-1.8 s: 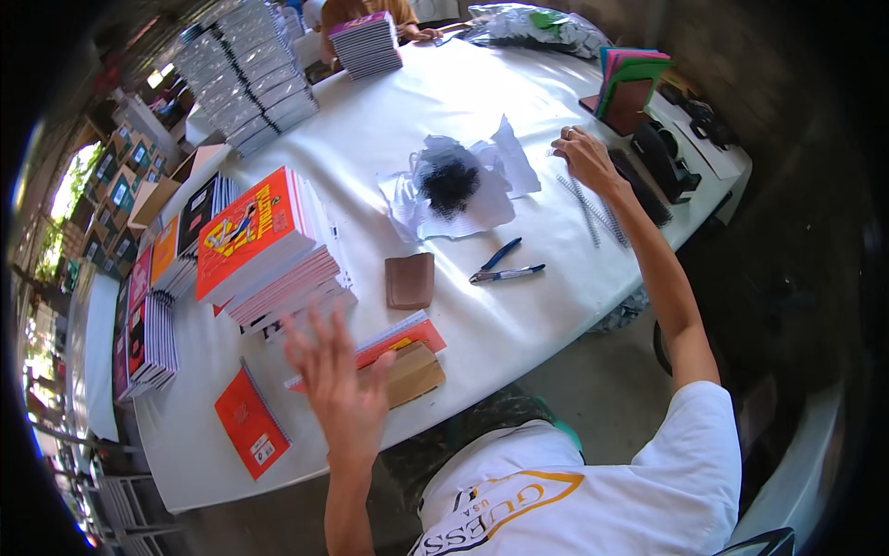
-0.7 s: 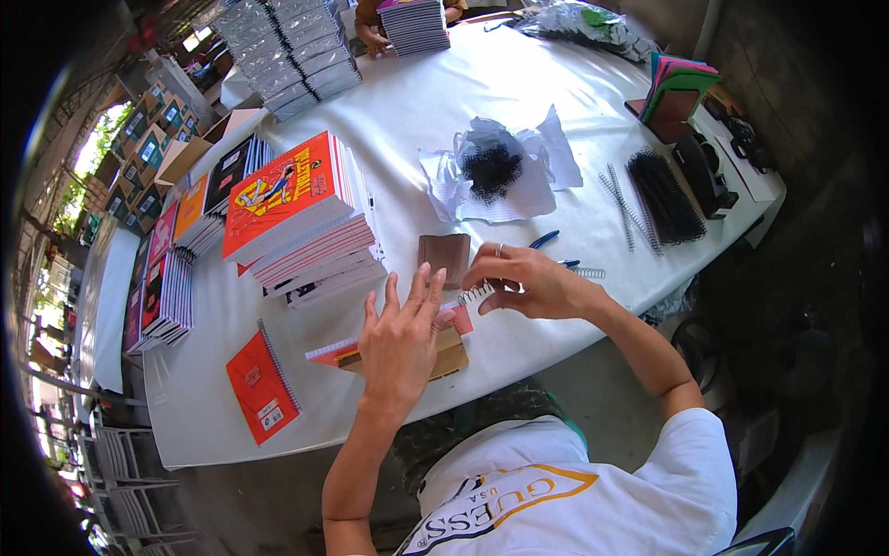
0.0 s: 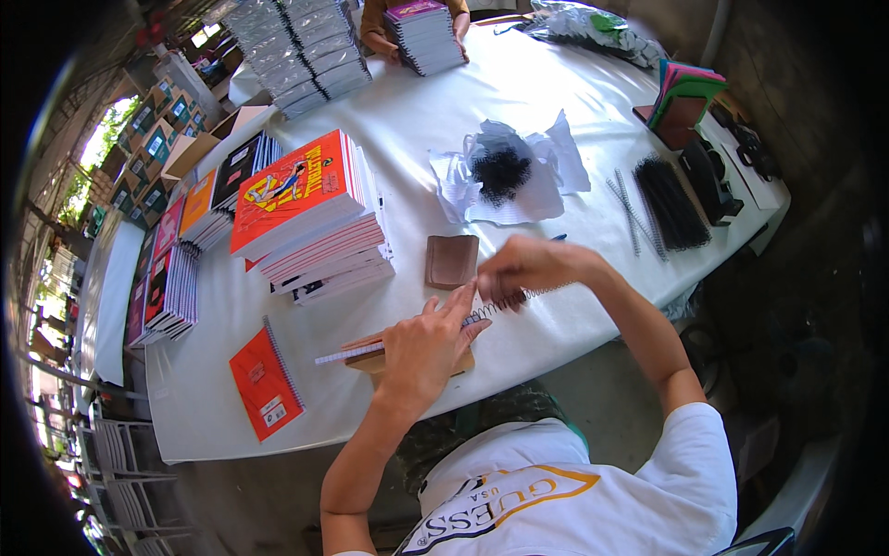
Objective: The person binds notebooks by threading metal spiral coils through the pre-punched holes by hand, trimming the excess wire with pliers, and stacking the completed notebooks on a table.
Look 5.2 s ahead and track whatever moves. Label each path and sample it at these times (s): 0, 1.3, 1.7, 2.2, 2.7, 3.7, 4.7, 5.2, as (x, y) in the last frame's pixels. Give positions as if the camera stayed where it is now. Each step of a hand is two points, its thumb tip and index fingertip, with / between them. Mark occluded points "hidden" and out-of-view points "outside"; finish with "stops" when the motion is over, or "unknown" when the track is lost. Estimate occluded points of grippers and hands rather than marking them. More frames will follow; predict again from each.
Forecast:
orange volleyball notebook: (364, 349) (434, 328) (432, 327) (417, 337) (410, 328) (403, 316) (390, 346) (355, 357)
blue-handled pliers: (558, 239) (558, 239) (558, 239) (558, 239) hidden hidden hidden (533, 268)
brown rectangular pad: (451, 261) (443, 293) (423, 300) (410, 297) (399, 280) (379, 272) hidden hidden
black metal spiral coil: (514, 299) (497, 291) (476, 295) (455, 304) (435, 294) (424, 268) (405, 310) (351, 301)
left hand: (483, 335)/(463, 289) (448, 331)/(397, 257) (436, 335)/(380, 262) (417, 339)/(357, 270) (389, 329)/(330, 275) (364, 316)/(307, 293) (325, 339)/(350, 284) (304, 321)/(305, 258)
right hand: (482, 290)/(492, 298) (460, 285)/(439, 287) (441, 291)/(420, 298) (428, 279)/(412, 290) (396, 271)/(390, 290) (386, 257)/(387, 262) (540, 254)/(532, 228) (550, 253)/(541, 229)

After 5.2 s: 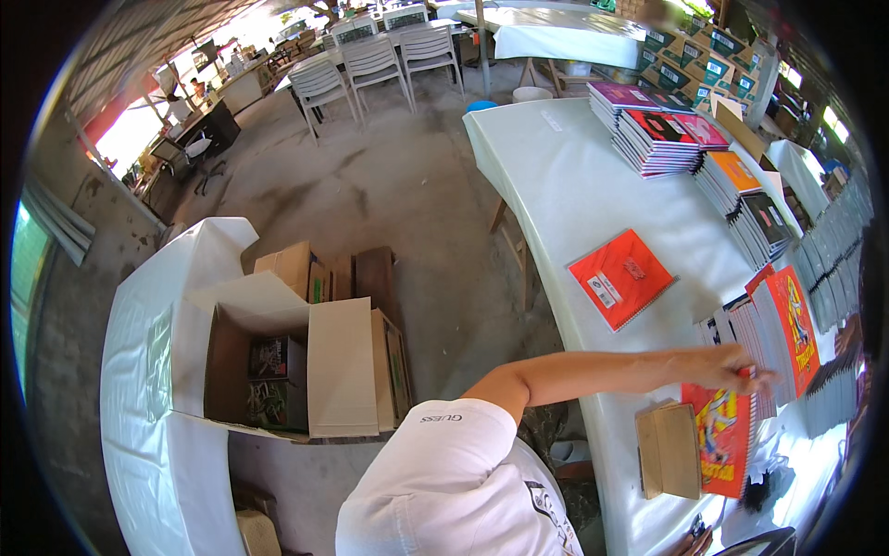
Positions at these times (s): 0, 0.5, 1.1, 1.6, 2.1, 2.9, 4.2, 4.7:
orange volleyball notebook: (720, 438) (774, 442) (701, 423) (701, 424) (691, 319) (631, 267) (622, 272) (622, 272)
orange volleyball notebook: (795, 329) (795, 329) (795, 329) (795, 329) (795, 329) (795, 329) (808, 339) (706, 469)
blue-handled pliers: (694, 532) (690, 535) (643, 516) (648, 506) (698, 531) (689, 543) stops
black metal spiral coil: (751, 431) (789, 437) (712, 477) (714, 479) (752, 326) (682, 301) (676, 328) (676, 328)
left hand: (753, 399)/(774, 381) (759, 448)/(812, 399) (659, 485)/(700, 470) (663, 483)/(707, 466) (694, 302)/(704, 264) (628, 210)/(620, 208) (772, 294)/(781, 238) (718, 426)/(730, 428)
right hand: (691, 539)/(710, 530) (680, 546)/(701, 536) (637, 526)/(667, 517) (639, 513)/(666, 505) (694, 534)/(703, 531) (631, 307)/(634, 283) (818, 372)/(824, 383) (687, 507)/(693, 505)

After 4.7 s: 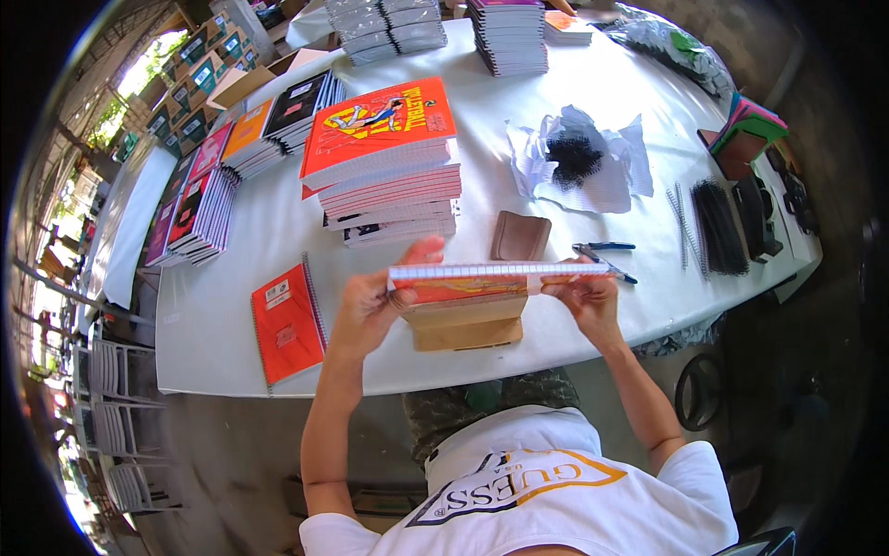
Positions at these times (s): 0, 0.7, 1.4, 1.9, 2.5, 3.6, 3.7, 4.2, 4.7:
orange volleyball notebook: (493, 279) (452, 295) (452, 295) (505, 294) (403, 298) (500, 297) (498, 297) (495, 292) (492, 292)
brown rectangular pad: (521, 236) (521, 236) (521, 236) (521, 236) (521, 236) (550, 256) (526, 267) (503, 264) (487, 263)
black metal spiral coil: (688, 232) (696, 242) (608, 245) (580, 271) (560, 287) (590, 278) (586, 284) (562, 266) (541, 272)
left hand: (419, 292)/(436, 260) (340, 320)/(278, 267) (514, 285)/(501, 215) (515, 283)/(531, 240) (536, 299)/(540, 244) (528, 298)/(501, 208) (525, 299)/(499, 209) (503, 301)/(469, 214) (491, 301)/(453, 214)
right hand: (545, 290)/(544, 283) (669, 201)/(675, 197) (585, 236)/(578, 234) (548, 282)/(543, 273) (558, 289)/(549, 272) (586, 247)/(545, 248) (556, 264)/(524, 265) (531, 260)/(511, 264) (512, 258)/(494, 260)

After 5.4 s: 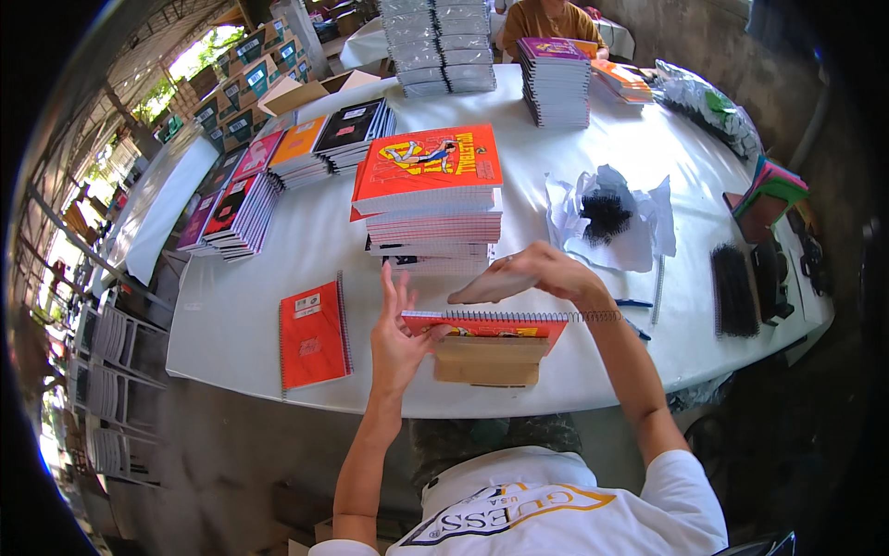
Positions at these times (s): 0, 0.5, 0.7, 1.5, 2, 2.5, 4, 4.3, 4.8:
orange volleyball notebook: (486, 328) (489, 331) (490, 330) (496, 315) (495, 312) (378, 308) (320, 332) stops
orange volleyball notebook: (428, 161) (428, 161) (428, 161) (428, 161) (428, 161) (428, 161) (514, 318) (494, 323) (488, 328)
blue-handled pliers: (629, 314) (629, 314) (629, 314) (622, 310) (555, 394) (609, 302) (643, 311) stops
brown rectangular pad: (492, 288) (466, 298) (461, 296) (542, 285) stops
black metal spiral coil: (521, 316) (502, 317) (498, 316) (531, 334) (532, 324) (361, 289) (350, 324) stops
left hand: (454, 324)/(391, 263) (437, 323)/(401, 278) (435, 321)/(396, 277) (515, 382)/(523, 335) (505, 365)/(523, 319) (347, 339)/(316, 287) (441, 330)/(454, 287) (442, 338)/(428, 276) (390, 344)/(349, 278)
right hand: (499, 284)/(488, 287) (487, 280)/(468, 287) (465, 290)/(463, 290) (617, 325)/(621, 300) (545, 409)/(545, 376) (609, 312)/(609, 297) (565, 331)/(563, 321) (561, 353)/(550, 326) (661, 246)/(672, 248)

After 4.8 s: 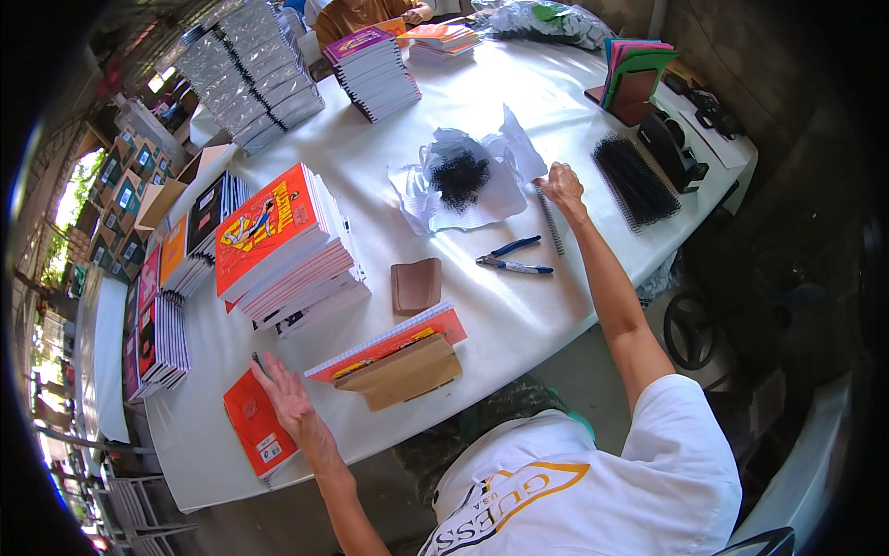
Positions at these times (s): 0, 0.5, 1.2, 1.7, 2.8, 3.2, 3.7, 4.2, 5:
orange volleyball notebook: (389, 347) (389, 347) (443, 329) (347, 370) (437, 334) (435, 338) (432, 335) (428, 335) (421, 333)
brown rectangular pad: (415, 285) (415, 285) (415, 285) (415, 285) (451, 294) (454, 310) (453, 287) (426, 307) (387, 318)
black metal spiral coil: (549, 220) (491, 271) (480, 293) (463, 316) (482, 292) (495, 323) (484, 305) (459, 294) (423, 315)
left hand: (304, 411)/(253, 364) (438, 331)/(391, 269) (443, 322)/(433, 275) (456, 326)/(444, 278) (451, 331)/(393, 263) (446, 334)/(399, 264) (445, 337)/(389, 268) (428, 340)/(366, 276) (399, 349)/(339, 293)
right hand: (538, 175)/(551, 171) (475, 283)/(461, 275) (467, 311)/(454, 300) (472, 312)/(457, 301) (460, 281)/(448, 284) (477, 310)/(443, 308) (475, 289)/(439, 295) (437, 290)/(415, 296) (396, 309)/(388, 309)

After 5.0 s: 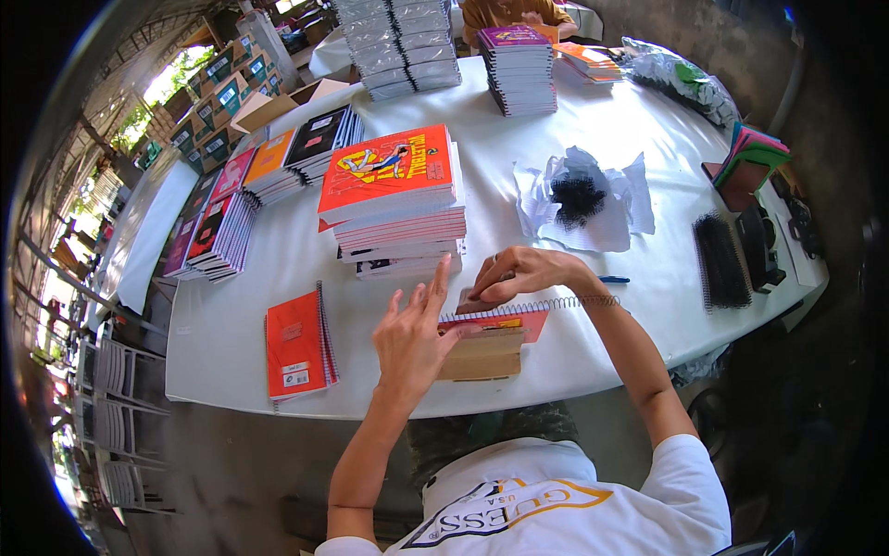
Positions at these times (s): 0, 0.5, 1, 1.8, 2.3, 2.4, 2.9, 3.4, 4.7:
orange volleyball notebook: (497, 325) (466, 324) (468, 328) (396, 288) (451, 311) (453, 311) (443, 313) (239, 308) (290, 345)
orange volleyball notebook: (386, 167) (386, 167) (386, 167) (386, 167) (386, 167) (386, 167) (386, 167) (386, 167) (403, 160)
blue-handled pliers: (613, 282) (613, 282) (613, 282) (585, 288) (523, 378) (520, 383) (522, 380) (584, 281) (584, 281)
brown rectangular pad: (479, 299) (465, 295) (450, 288) (491, 289) stops
black metal spiral coil: (535, 306) (497, 306) (481, 312) (406, 266) (492, 324) (493, 324) (488, 328) (235, 301) (320, 334)
left hand: (476, 332)/(447, 258) (437, 322)/(371, 261) (421, 325)/(381, 280) (344, 333)/(336, 275) (473, 360)/(471, 317) (475, 360)/(474, 316) (456, 358)/(454, 316) (236, 348)/(216, 318) (270, 336)/(249, 309)
right hand: (492, 294)/(477, 292) (468, 289)/(458, 287) (468, 261)/(446, 284) (582, 313)/(582, 280) (524, 399)/(513, 365) (517, 405)/(506, 371) (528, 387)/(503, 370) (549, 281)/(559, 231) (443, 150)/(467, 147)

